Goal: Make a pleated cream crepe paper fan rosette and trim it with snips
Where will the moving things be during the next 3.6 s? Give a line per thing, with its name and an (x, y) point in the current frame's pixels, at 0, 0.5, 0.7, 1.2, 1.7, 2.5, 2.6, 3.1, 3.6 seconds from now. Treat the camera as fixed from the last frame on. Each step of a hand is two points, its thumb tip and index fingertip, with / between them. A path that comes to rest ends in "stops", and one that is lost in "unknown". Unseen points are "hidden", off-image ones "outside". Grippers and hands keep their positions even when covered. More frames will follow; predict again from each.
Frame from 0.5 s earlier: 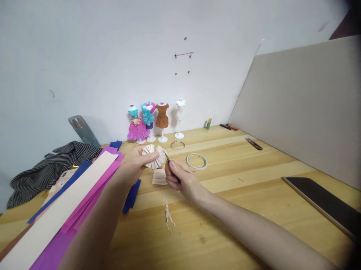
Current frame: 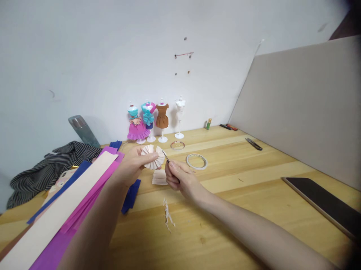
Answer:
left hand: (162, 154)/(164, 157) (158, 155)/(158, 156) (159, 154)/(158, 155) (158, 154)/(157, 155) (160, 157)/(159, 157) (160, 157)/(159, 157) (160, 157)/(159, 158) (158, 158)/(158, 157) (156, 157)/(156, 155)
right hand: (169, 161)/(173, 176) (168, 163)/(173, 179) (168, 163)/(174, 179) (167, 166)/(171, 180) (166, 166)/(168, 179) (167, 166)/(167, 180) (167, 166)/(165, 179) (166, 167)/(168, 181) (166, 167)/(171, 181)

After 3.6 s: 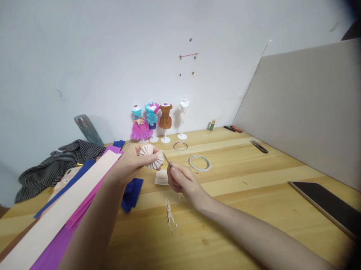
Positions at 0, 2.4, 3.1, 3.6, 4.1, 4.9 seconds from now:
pleated cream paper rosette: (152, 157) (155, 160) (154, 157) (158, 160) (166, 168) (168, 163)
blue-handled snips: (170, 164) (186, 155) (189, 156) (187, 154) (187, 155) (190, 152)
left hand: (161, 157)/(161, 155) (164, 162)/(165, 144) (162, 159)/(163, 143) (168, 163)/(168, 145) (177, 176)/(175, 149) (175, 167)/(175, 166)
right hand: (170, 167)/(175, 181) (172, 162)/(172, 163) (173, 164)/(175, 168) (172, 163)/(172, 160) (174, 163)/(178, 167) (176, 158)/(179, 161)

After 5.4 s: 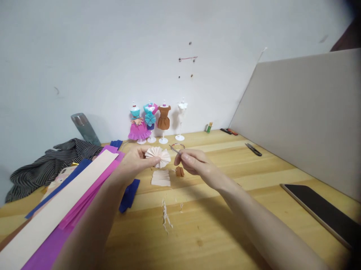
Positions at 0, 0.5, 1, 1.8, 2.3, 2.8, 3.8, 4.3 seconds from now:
pleated cream paper rosette: (158, 157) (157, 156) (159, 158) (159, 158) (157, 156) (160, 159) (168, 164) (164, 173)
blue-handled snips: (178, 153) (175, 157) (175, 157) (174, 157) (175, 184) (189, 152) (182, 154) (184, 156)
left hand: (163, 160)/(161, 160) (164, 159)/(162, 158) (164, 161)/(162, 161) (165, 162)/(163, 160) (161, 159)/(162, 159) (166, 160)/(166, 162) (167, 158)/(172, 163) (168, 168)/(167, 172)
right hand: (180, 154)/(178, 167) (175, 158)/(176, 170) (175, 158)/(179, 172) (175, 159)/(182, 173) (173, 187)/(182, 193) (178, 159)/(188, 162) (172, 162)/(179, 165) (181, 164)/(187, 166)

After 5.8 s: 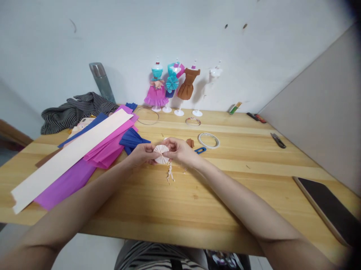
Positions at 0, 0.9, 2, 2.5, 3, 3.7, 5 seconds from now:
pleated cream paper rosette: (161, 154) (158, 158) (159, 154) (158, 158) (157, 151) (153, 152) (152, 155)
blue-handled snips: (199, 151) (199, 151) (199, 151) (199, 151) (199, 151) (193, 155) (195, 140)
left hand: (164, 155)/(160, 153) (163, 158)/(161, 157) (158, 150)/(159, 154) (162, 156)/(162, 157) (158, 152)/(160, 152) stops
right hand: (162, 156)/(161, 148) (162, 154)/(162, 148) (160, 155)/(163, 153) (157, 155)/(162, 155) (156, 153)/(162, 153) (199, 156)/(190, 153) (191, 141)/(186, 142)

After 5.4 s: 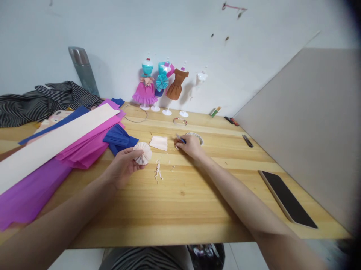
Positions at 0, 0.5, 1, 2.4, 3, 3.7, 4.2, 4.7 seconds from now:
pleated cream paper rosette: (142, 153) (143, 154) (141, 153) (144, 157) (146, 159) (149, 157) (153, 162) (155, 168)
blue-handled snips: (182, 140) (171, 159) (162, 167) (161, 183) (274, 248) (224, 249) hidden hidden
small brown crepe paper piece: (177, 143) (164, 162) (155, 167) (158, 178) hidden hidden hidden hidden
cream paper trimmings: (159, 170) (159, 170) (159, 170) hidden (270, 255) hidden hidden hidden
left hand: (146, 151)/(146, 151) (146, 151)/(146, 151) (144, 151)/(145, 151) (148, 155)/(148, 155) (149, 157)/(150, 156) (150, 157)/(152, 155) (156, 160)/(155, 161) (160, 169)/(156, 171)
right hand: (179, 143)/(179, 145) (165, 161)/(164, 164) (156, 175)/(155, 174) (161, 186)/(157, 182) (258, 243)/(259, 249) (223, 236)/(225, 234) unknown

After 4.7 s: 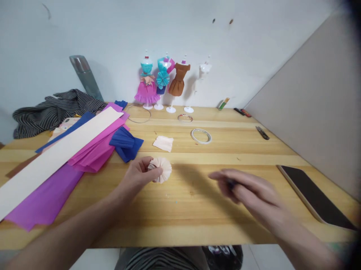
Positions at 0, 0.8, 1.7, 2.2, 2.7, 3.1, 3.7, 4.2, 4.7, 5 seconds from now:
pleated cream paper rosette: (160, 170) (155, 164) (160, 172) (162, 175) (164, 166) (164, 163) (163, 163) (162, 163) (164, 166) (165, 160)
blue-handled snips: hidden (170, 160) (174, 162) (174, 164) (179, 160) (180, 159) (178, 161) (180, 158) (177, 160) (179, 159)
left hand: (165, 170)/(161, 172) (159, 164)/(158, 165) (166, 175)/(161, 175) (167, 176)/(168, 170) (163, 166)/(165, 168) (160, 163)/(162, 167) (163, 166)/(164, 168) (162, 166)/(164, 169) (164, 167)/(163, 173) (158, 159)/(162, 166)

